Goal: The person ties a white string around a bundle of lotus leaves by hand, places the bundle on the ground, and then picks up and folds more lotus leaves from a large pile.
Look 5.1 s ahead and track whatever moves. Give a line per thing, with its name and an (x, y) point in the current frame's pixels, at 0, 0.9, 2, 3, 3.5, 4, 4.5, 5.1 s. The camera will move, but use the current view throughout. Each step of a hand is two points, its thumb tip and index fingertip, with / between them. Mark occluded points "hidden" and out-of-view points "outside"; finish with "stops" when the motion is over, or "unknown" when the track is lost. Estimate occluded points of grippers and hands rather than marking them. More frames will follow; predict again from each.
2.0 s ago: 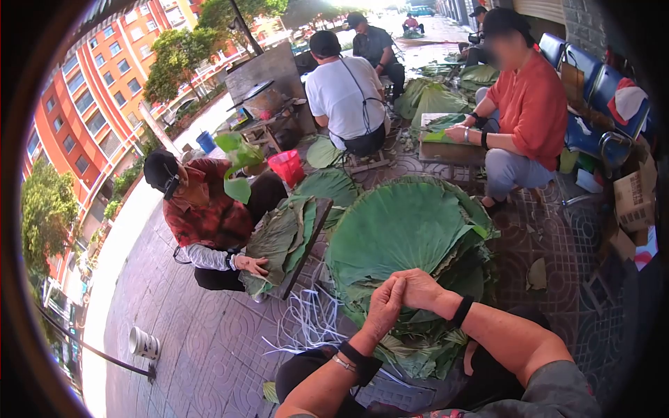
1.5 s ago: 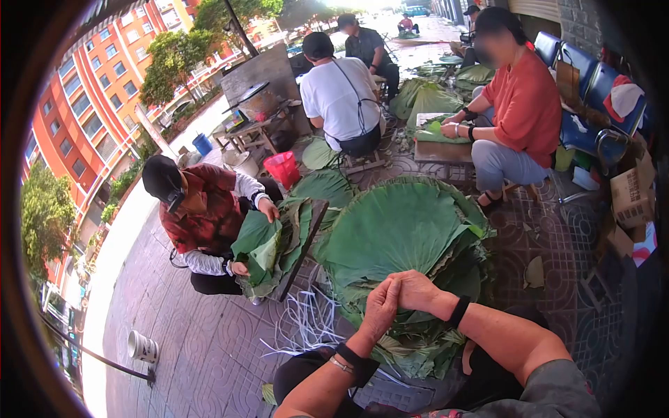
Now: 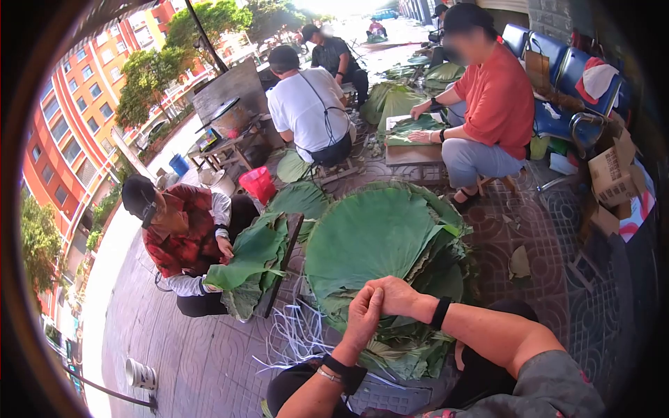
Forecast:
left hand: (378, 291)/(384, 299) (379, 290)/(383, 301) (372, 289)/(374, 286) (401, 300)/(371, 277) (399, 305)/(377, 282) (404, 308)/(376, 281) (409, 310)/(400, 283) (411, 311)/(392, 281)
right hand: (369, 302)/(369, 300) (371, 302)/(370, 299) (372, 291)/(374, 285) (400, 270)/(417, 244) stops

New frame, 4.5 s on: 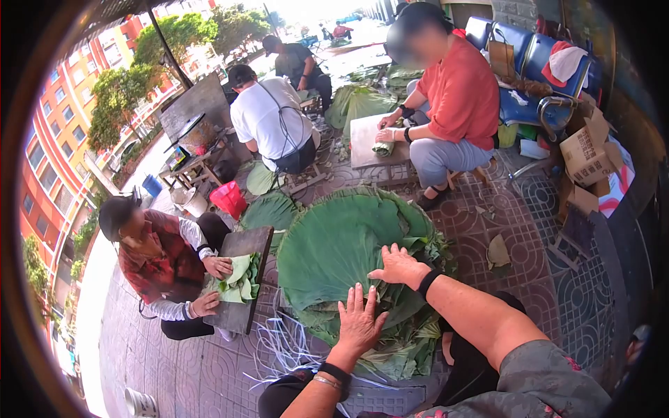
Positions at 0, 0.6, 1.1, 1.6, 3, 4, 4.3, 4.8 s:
left hand: (386, 314)/(372, 288) (387, 315)/(364, 287) (373, 313)/(337, 289) (371, 315)/(340, 292) (372, 317)/(341, 293) (351, 302)/(319, 294) (352, 305)/(322, 294) (378, 317)/(361, 289)

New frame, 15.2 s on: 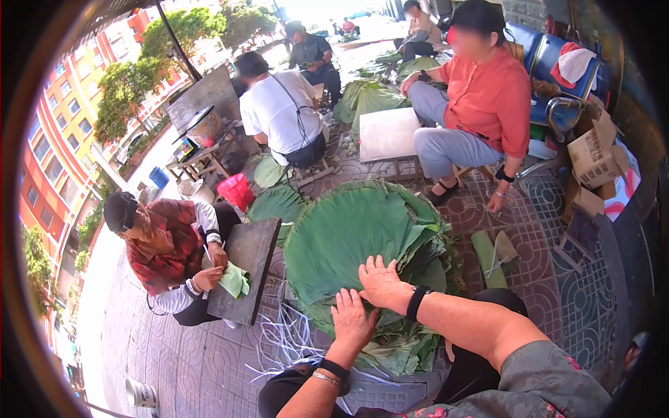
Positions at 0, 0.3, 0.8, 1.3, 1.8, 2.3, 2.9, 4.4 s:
left hand: (378, 310)/(352, 290) (369, 307)/(354, 291) (354, 284)/(383, 279) (341, 387)/(386, 359) (350, 386)/(381, 361) (365, 383)/(387, 360) (389, 377)/(403, 356) (412, 405)/(410, 385)

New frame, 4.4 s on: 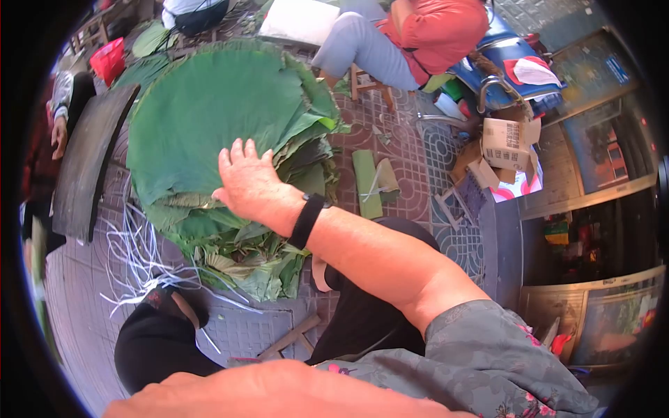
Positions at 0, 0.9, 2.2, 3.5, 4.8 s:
left hand: outside outside/(376, 413) (269, 192)/(277, 199) outside outside/(453, 371)

